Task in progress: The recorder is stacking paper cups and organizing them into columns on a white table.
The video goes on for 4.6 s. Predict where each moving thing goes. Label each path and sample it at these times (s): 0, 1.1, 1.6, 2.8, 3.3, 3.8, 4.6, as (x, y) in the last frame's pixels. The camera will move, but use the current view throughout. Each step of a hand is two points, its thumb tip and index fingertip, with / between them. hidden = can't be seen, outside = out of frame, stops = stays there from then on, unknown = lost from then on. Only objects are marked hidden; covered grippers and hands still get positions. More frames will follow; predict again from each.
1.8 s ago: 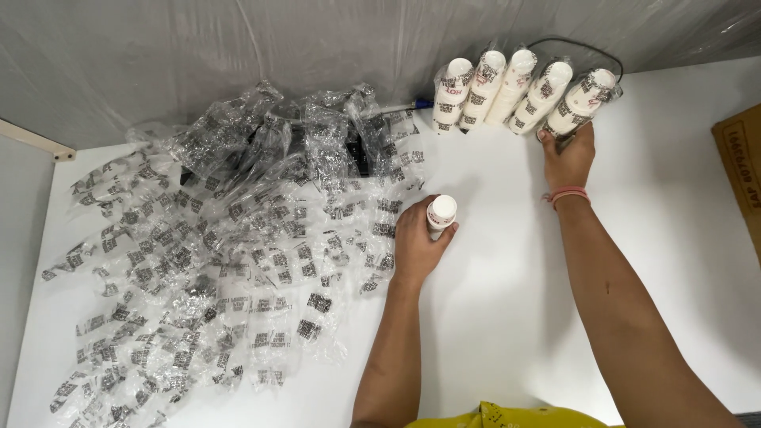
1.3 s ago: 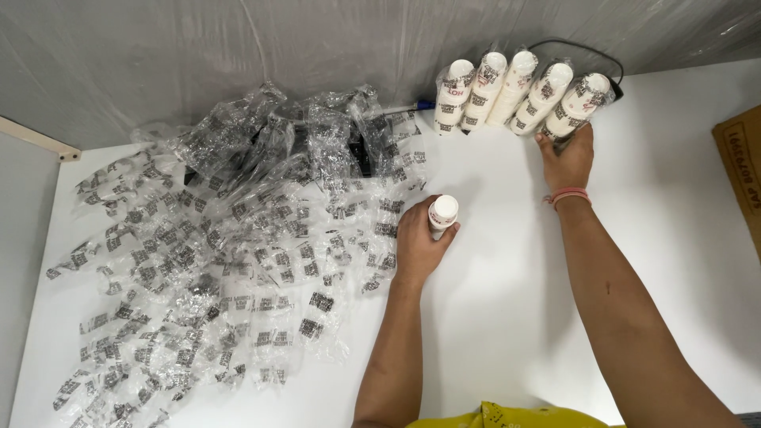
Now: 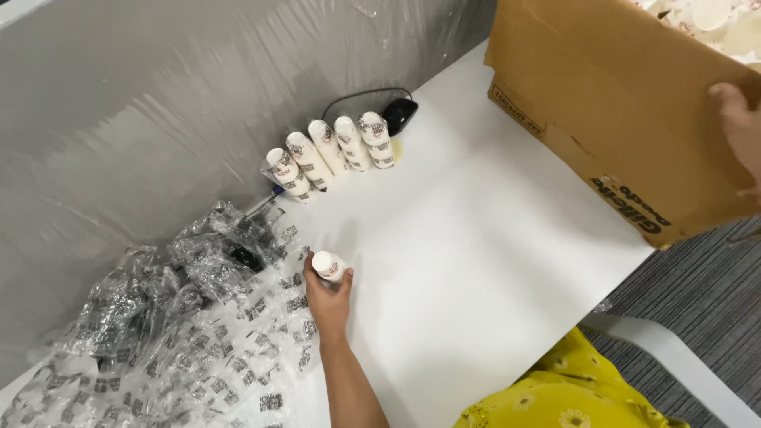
cardboard box of paper cups: hidden (597, 137) (576, 127) (632, 135) (615, 163) (622, 167) (634, 162)
left hand: (353, 272)/(312, 255) (364, 278)/(318, 274) (496, 162)/(433, 135) (582, 151)/(590, 98) (607, 161)/(613, 94) (528, 137)/(522, 116) (518, 138)/(534, 91)

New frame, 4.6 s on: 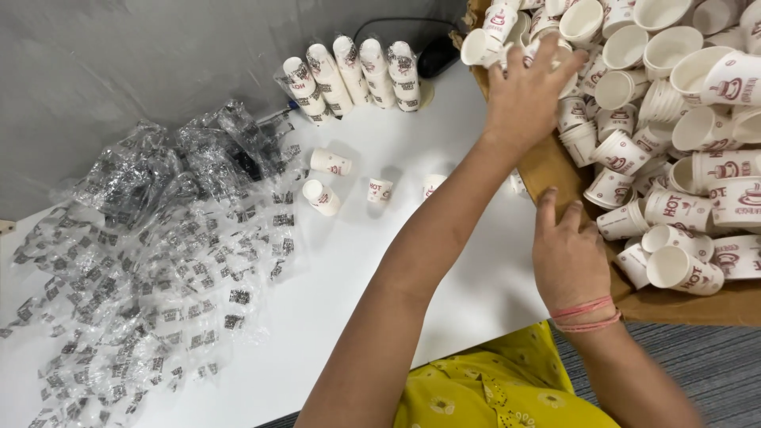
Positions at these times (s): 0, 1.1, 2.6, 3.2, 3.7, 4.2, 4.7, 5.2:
cardboard box of paper cups: (648, 143) (639, 145) (624, 141) (629, 137) (630, 147) stops
left hand: (548, 102)/(582, 51) (630, 146)/(635, 74) (662, 271)/(707, 242) (652, 310)/(713, 248) (531, 141)/(546, 104) (583, 136)/(613, 94) (548, 118)/(544, 79) (597, 202)/(602, 139)
right hand: (554, 234)/(557, 190) (537, 227)/(546, 197) (640, 241)/(662, 209) (590, 237)/(591, 211) (550, 226)/(559, 182) (551, 226)/(559, 180) (552, 227)/(559, 181) (547, 228)/(555, 200)

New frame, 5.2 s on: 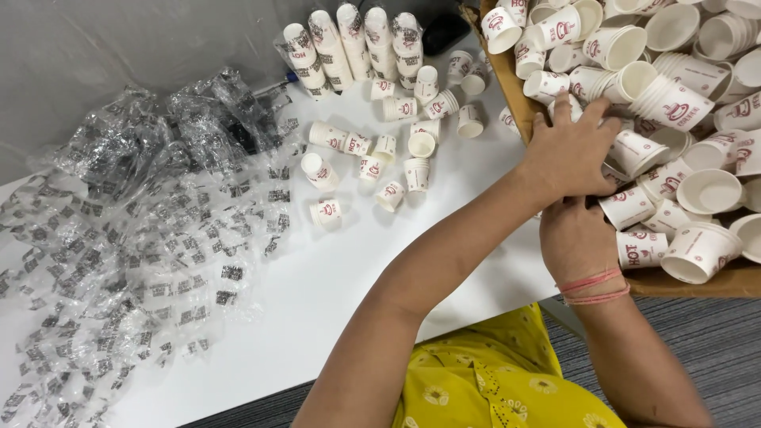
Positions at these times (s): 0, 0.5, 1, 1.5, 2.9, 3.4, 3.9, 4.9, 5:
cardboard box of paper cups: (648, 137) (646, 139) (648, 143) (648, 148) (653, 148) (607, 162) (572, 172) stops
white printed paper cup: hidden hidden hidden (479, 243) (479, 243) (479, 243) (479, 243) (433, 268) (430, 269)
white printed paper cup: hidden hidden hidden hidden (370, 235) (368, 238) (366, 241) (427, 267) (427, 267)
left hand: (608, 191)/(618, 126) (618, 184)/(665, 137) (565, 106)/(610, 61) (528, 107)/(519, 53) (533, 140)/(526, 91) (399, 208)/(366, 153) (387, 263)/(364, 226) (433, 285)/(406, 226) (432, 291)/(406, 229)
right hand: (554, 216)/(563, 188) (549, 219)/(557, 189) (559, 214)/(566, 170) (567, 218)/(577, 171) (618, 204)/(630, 158) unknown

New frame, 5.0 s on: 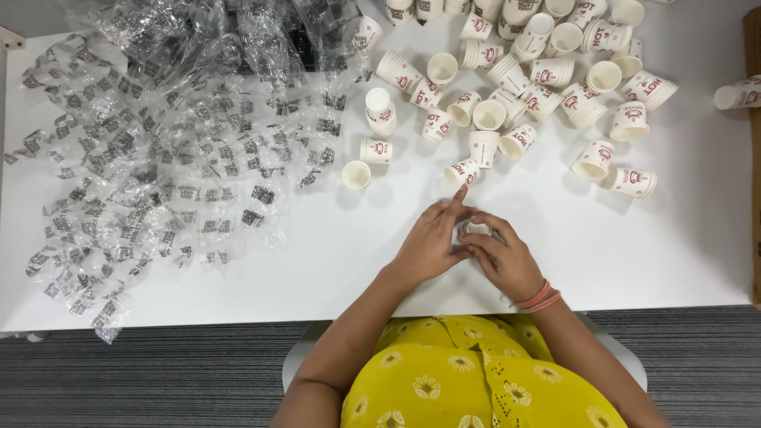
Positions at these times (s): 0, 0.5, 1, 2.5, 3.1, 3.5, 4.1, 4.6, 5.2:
white printed paper cup: (476, 233) (471, 219) (471, 219) (471, 219) (468, 211) (471, 210) (471, 210) (471, 213) (477, 215)
white printed paper cup: (463, 174) (458, 164) (471, 220) (464, 215) hidden hidden hidden hidden hidden
white printed paper cup: (357, 175) (357, 175) (357, 175) (408, 210) (469, 209) (472, 208) (472, 208) hidden hidden
short nest of paper cups: (376, 151) (376, 151) (376, 151) (376, 151) (376, 151) (461, 231) (423, 223) (433, 235) (464, 243)
left hand: (472, 256)/(465, 185) (472, 175)/(457, 145) (463, 234)/(473, 201) (395, 220)/(407, 223) (385, 174)/(372, 137) (443, 238)/(429, 203) (409, 225)/(404, 205) (414, 233)/(411, 218) (439, 239)/(433, 229)
right hand: (473, 246)/(467, 235) (539, 223)/(547, 205) (474, 248)/(464, 228) (458, 254)/(460, 227) (459, 221)/(454, 190) (460, 255)/(474, 211) (527, 247)/(549, 216) (474, 231)/(463, 200) (465, 263)/(462, 235)

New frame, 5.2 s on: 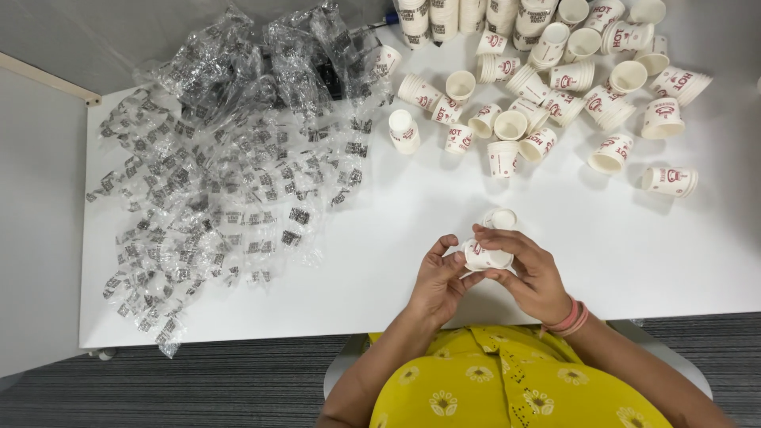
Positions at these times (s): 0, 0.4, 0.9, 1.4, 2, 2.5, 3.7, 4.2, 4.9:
white printed paper cup: (499, 222) (499, 222) (499, 222) (495, 222) (498, 228) (489, 230) (487, 228) (484, 231) (486, 235)
short nest of paper cups: (485, 254) (435, 236) (455, 231) (504, 225) hidden hidden hidden hidden hidden
white printed paper cup: (458, 139) (458, 139) (458, 139) (458, 139) (461, 185) (495, 227) (489, 225) (487, 228) hidden
short nest of paper cups: (503, 159) (503, 159) (503, 159) (503, 159) (503, 159) (503, 159) (503, 159) (503, 159) (426, 202)
white printed paper cup: (539, 144) (539, 144) (539, 144) (539, 144) (539, 144) (539, 144) (543, 211) (539, 226) (490, 234)
left hand: (462, 251)/(456, 241) (419, 237)/(415, 230) (438, 233)/(434, 223) (447, 194)/(429, 171) (478, 199)/(467, 161) (494, 247)/(487, 211) (502, 256)/(472, 200) (499, 248)/(484, 214) (423, 212)/(415, 209)
right hand: (486, 274)/(482, 246) (493, 242)/(492, 208) (493, 250)/(491, 219) (501, 241)/(510, 213) (500, 252)/(515, 205) (494, 249)/(493, 221) (541, 238)/(521, 211) (526, 232)/(524, 214) (486, 266)/(489, 232)

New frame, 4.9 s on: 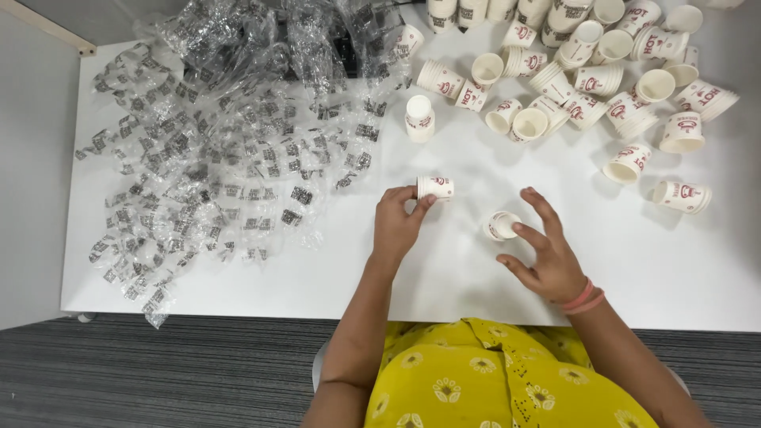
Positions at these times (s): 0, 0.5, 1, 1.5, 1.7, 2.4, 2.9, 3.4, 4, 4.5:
short nest of paper cups: (435, 188) (516, 236) (406, 185) (503, 241) (444, 206) (498, 246) (434, 209) (542, 261) (504, 228) (507, 232)
white printed paper cup: (627, 164) (627, 164) (627, 164) (627, 164) (627, 164) (627, 164) (627, 164) (627, 164) (627, 164) (609, 175)
left hand: (434, 198)/(426, 194) (501, 257)/(504, 248) (394, 201)/(401, 199) (484, 252)/(487, 250) (427, 217)/(432, 222) (476, 249)/(490, 262) (409, 211)/(429, 215) (456, 230)/(471, 229) (517, 272)/(492, 198) (514, 252)/(509, 216)
right hand: (495, 257)/(504, 223) (512, 268)/(526, 233) (505, 242)/(514, 208) (496, 262)/(505, 225) (554, 248)/(577, 214) (493, 271)/(494, 238) (496, 247)/(490, 220) (508, 277)/(529, 252) (549, 214)/(572, 177) (582, 206)/(585, 195)

